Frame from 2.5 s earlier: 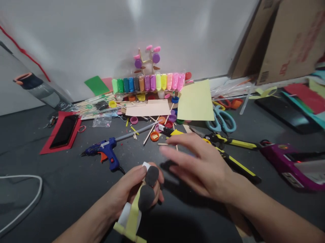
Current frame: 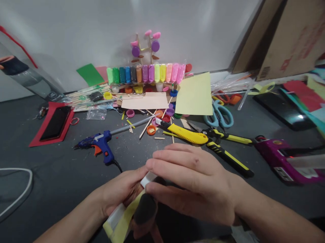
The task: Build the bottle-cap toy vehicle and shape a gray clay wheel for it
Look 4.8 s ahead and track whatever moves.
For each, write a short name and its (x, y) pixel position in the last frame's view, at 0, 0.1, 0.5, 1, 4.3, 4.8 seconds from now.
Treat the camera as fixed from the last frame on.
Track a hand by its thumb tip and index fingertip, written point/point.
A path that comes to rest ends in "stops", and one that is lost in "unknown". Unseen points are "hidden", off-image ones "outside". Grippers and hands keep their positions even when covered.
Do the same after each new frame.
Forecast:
yellow and white toy vehicle with gray clay parts: (133, 208) (133, 206) (132, 169) (122, 155) (145, 149) (145, 147)
right hand: (154, 189)/(149, 170) (158, 189)/(152, 174) (149, 185)/(152, 156) (130, 190)/(139, 169) unknown

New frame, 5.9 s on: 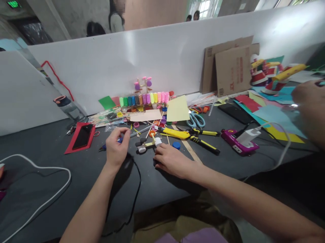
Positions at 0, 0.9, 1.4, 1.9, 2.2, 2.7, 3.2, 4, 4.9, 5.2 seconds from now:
gray clay wheel: (158, 158) (159, 151) (157, 153) (161, 158) hidden hidden hidden (152, 165) stops
left hand: (131, 131)/(128, 125) (160, 144)/(160, 146) (158, 142)/(160, 145) (161, 146)/(161, 148) (163, 149)/(165, 152) (163, 149)/(167, 147) (158, 144)/(162, 143) (163, 148)/(163, 159) (163, 152)/(161, 159) (162, 152)/(160, 159)
right hand: (154, 166)/(152, 158) (157, 151)/(153, 145) (159, 150)/(154, 143) (159, 153)/(155, 146) (159, 156)/(154, 149) (160, 154)/(153, 147) (159, 151)/(155, 147) (162, 137)/(160, 136) (156, 143)/(155, 145) (154, 145)/(154, 147)

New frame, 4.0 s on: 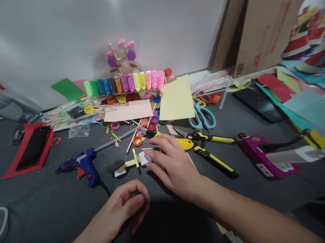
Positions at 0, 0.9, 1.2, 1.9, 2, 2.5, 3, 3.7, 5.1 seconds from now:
yellow and white toy vehicle with gray clay parts: (131, 163) (128, 168) (128, 169) (132, 169) (131, 170) (130, 170) (128, 170) (112, 176) (112, 176)
gray clay wheel: (135, 195) (132, 193) (131, 192) (121, 186) (121, 186) (121, 185) (116, 184) (124, 210) (124, 206)
left hand: (147, 192)/(149, 201) (148, 188)/(146, 195) (147, 187)/(145, 195) (135, 177)/(134, 177) (134, 176)/(134, 177) (133, 177)/(134, 180) (132, 178)/(130, 179) (127, 209)/(136, 189) (131, 202)/(137, 189)
right hand: (148, 162)/(144, 156) (138, 168)/(137, 169) (136, 169)/(136, 173) (134, 171)/(133, 176) (134, 172)/(132, 178) (135, 171)/(131, 176) (144, 158)/(137, 162) (132, 215)/(123, 205) (132, 225)/(115, 192)

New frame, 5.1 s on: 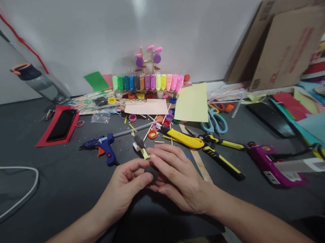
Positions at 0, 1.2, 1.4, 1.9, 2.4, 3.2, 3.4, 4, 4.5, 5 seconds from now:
gray clay wheel: (151, 174) (157, 184) (157, 185) (157, 184) (150, 171) (151, 176) (149, 176) (152, 175) (151, 176) (154, 180)
left hand: (157, 172)/(160, 166) (162, 182)/(165, 183) (162, 182)/(163, 184) (163, 181)/(164, 181) (157, 174)/(161, 162) (136, 154)/(166, 154) (137, 154)/(168, 155) (138, 156)/(168, 157) (135, 151)/(166, 156) (136, 156)/(167, 155)
right hand: (157, 188)/(146, 161) (153, 197)/(142, 173) (153, 197)/(143, 175) (153, 195)/(143, 173) (155, 182)/(152, 173) (156, 184)/(152, 178) (156, 183)/(149, 179) (160, 181)/(152, 179) (160, 185)/(152, 179) (156, 179)/(152, 177)

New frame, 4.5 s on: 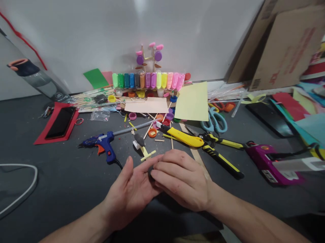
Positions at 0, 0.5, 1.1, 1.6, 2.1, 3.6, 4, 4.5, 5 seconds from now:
gray clay wheel: (151, 173) (154, 178) (154, 181) (151, 174) (150, 170) (159, 183) stops
green bottle cap: hidden hidden hidden hidden hidden (177, 120) (179, 119) (171, 164) (171, 177)
left hand: (136, 149)/(167, 154) (136, 154)/(167, 153) (155, 166)/(164, 156) (154, 160)/(161, 157) (151, 159)/(164, 160) (169, 182)/(171, 180) (169, 186)/(172, 174) (173, 190)/(173, 173) (172, 190)/(175, 173)
right hand: (161, 183)/(152, 177) (156, 177)/(152, 175) (157, 178)/(149, 172) (157, 172)/(151, 168) (172, 146)/(166, 144) (174, 122)/(175, 116) (182, 120)/(182, 125) (175, 171)/(164, 158) (175, 185)/(164, 174)

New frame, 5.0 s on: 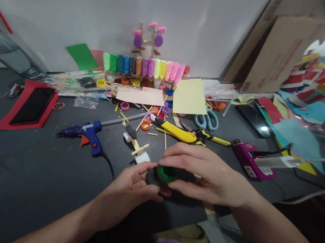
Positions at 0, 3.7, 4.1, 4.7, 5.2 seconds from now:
gray clay wheel: (152, 178) hidden hidden (158, 175) (155, 171)
green bottle cap: (166, 173) (179, 116) (181, 117) (183, 116) (176, 175)
right hand: (169, 182)/(159, 169) (176, 120)/(173, 111) (177, 122)/(175, 115) (183, 119)/(178, 117) (182, 177)/(171, 171)

